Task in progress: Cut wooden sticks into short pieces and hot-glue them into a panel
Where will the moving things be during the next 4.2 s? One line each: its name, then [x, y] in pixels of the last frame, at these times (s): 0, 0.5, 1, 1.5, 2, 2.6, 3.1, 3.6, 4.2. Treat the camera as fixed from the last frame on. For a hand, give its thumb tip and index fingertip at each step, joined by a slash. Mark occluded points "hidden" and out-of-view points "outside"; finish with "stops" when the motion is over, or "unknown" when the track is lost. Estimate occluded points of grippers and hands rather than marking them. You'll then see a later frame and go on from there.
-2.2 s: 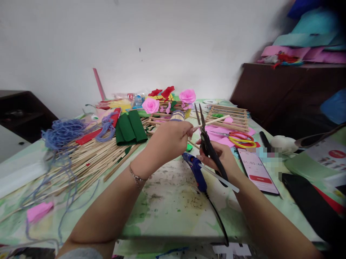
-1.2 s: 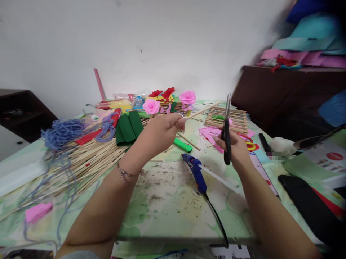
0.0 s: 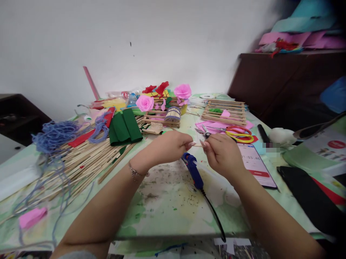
long wooden stick: [199, 145] [209, 146] [209, 146] [209, 146] [215, 158] [216, 136] [234, 124] hidden hidden
left hand: [193, 145]/[183, 152] [209, 148]/[190, 155] [208, 149]/[188, 156] [206, 149]/[189, 157] [211, 147]/[192, 159] [201, 131]/[192, 145] [152, 156]/[150, 159] [152, 160]/[155, 149] [136, 147]/[141, 146]
right hand: [203, 143]/[207, 152] [213, 139]/[223, 160] [212, 140]/[225, 161] [212, 140]/[225, 160] [217, 138]/[225, 159] [222, 124]/[214, 137] [239, 115]/[230, 120] [165, 256]/[155, 233] [143, 171]/[139, 168]

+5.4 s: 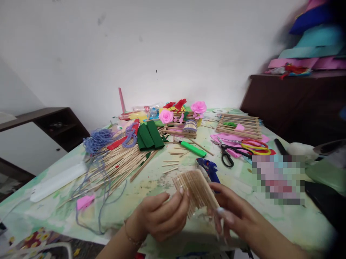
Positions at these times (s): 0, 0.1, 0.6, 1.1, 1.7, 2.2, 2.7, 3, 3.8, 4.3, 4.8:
curved panel of glued sticks: [196, 191] [195, 193] [193, 209] [178, 179] [170, 163] [167, 166] [173, 173] stops
blue hot glue gun: [209, 168] [209, 168] [209, 168] [209, 168] [209, 168] [206, 141] [206, 165] [205, 163] [203, 163] stops
left hand: [181, 210]/[185, 209] [183, 214]/[186, 211] [164, 177]/[174, 182] unknown
right hand: [217, 213]/[202, 194] [201, 214]/[194, 188] [211, 201]/[193, 186] [212, 195]/[203, 177] [208, 181]/[209, 177] [207, 147]/[205, 150] [200, 177]/[202, 179] [199, 174]/[202, 178] [196, 174]/[199, 177] [194, 174]/[201, 181] [196, 175]/[198, 181]

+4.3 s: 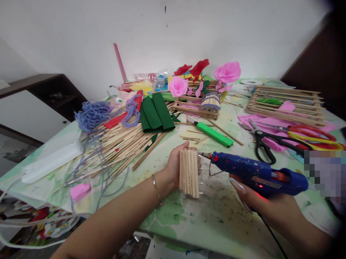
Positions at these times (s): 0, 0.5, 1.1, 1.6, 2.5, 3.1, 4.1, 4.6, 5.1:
curved panel of glued sticks: [189, 173] [188, 172] [187, 171] [187, 170] [183, 164] [180, 162] [179, 160] [178, 159] [170, 151]
blue hot glue gun: [257, 174] [256, 176] [255, 177] [253, 180] [249, 185] [248, 190] [246, 193] [245, 193] [262, 168]
left hand: [188, 143]/[189, 155] [188, 143]/[189, 155] [187, 143]/[188, 154] [185, 142]/[186, 153] [183, 138]/[182, 152] [181, 138]/[179, 151] [179, 137]/[178, 151] [179, 137]/[177, 150] [170, 133]/[168, 145]
right hand: [226, 181]/[235, 191] [228, 181]/[227, 188] [228, 182]/[228, 188] [224, 183]/[225, 184] [225, 187]/[227, 191] [230, 192]/[241, 208] [227, 198]/[244, 209] [226, 199]/[237, 210] [235, 170]/[241, 175]

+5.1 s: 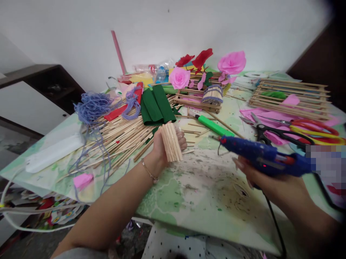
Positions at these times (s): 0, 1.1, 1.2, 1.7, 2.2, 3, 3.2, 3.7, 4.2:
curved panel of glued sticks: [171, 142] [158, 129] [158, 130] [158, 130] [178, 149] [184, 156] stops
blue hot glue gun: [265, 156] [235, 159] stops
short wooden stick piece: hidden [180, 148] [180, 148] [177, 144] [196, 159] [192, 164] [193, 163] [195, 162] [192, 163]
left hand: [171, 125]/[169, 136] [152, 114]/[153, 123] [151, 114]/[152, 123] [150, 114]/[153, 122] [175, 125]/[177, 137] [182, 131]/[184, 144] stops
right hand: [236, 162]/[242, 166] [216, 209]/[214, 207] [199, 180]/[195, 180] [185, 144]/[183, 148] [196, 151]/[199, 156] [189, 161]/[196, 161] [190, 159]/[197, 162] [192, 155]/[196, 159] [190, 159]/[195, 162]

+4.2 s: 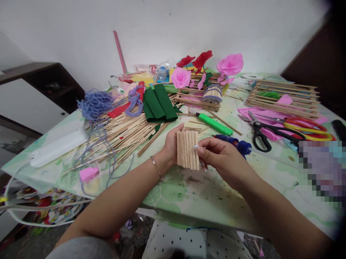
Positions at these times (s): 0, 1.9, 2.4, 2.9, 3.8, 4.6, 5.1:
right hand: [194, 148]/[199, 153] [197, 142]/[188, 145] [196, 142]/[185, 143] [198, 143]/[188, 148] [197, 147]/[197, 162] [199, 150]/[198, 166] [199, 149]/[196, 162]

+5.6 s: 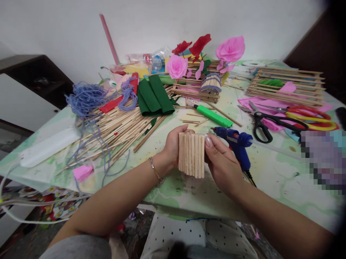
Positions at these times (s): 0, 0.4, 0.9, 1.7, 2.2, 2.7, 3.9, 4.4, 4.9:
curved panel of glued sticks: [191, 155] [191, 155] [192, 156] [191, 156] [193, 154] [192, 151] [186, 146] [172, 132] [170, 131]
short wooden stick piece: [203, 156] [203, 156] [203, 157] [202, 157] [203, 155] [202, 152] [195, 146] [179, 131] [177, 131]
right hand: [203, 137]/[193, 146] [202, 138]/[192, 147] [201, 139]/[191, 149] [199, 140]/[196, 154] [201, 138]/[193, 147] [200, 135]/[192, 145] [194, 144]/[194, 161] [214, 157]/[219, 182] [259, 181]/[257, 160]

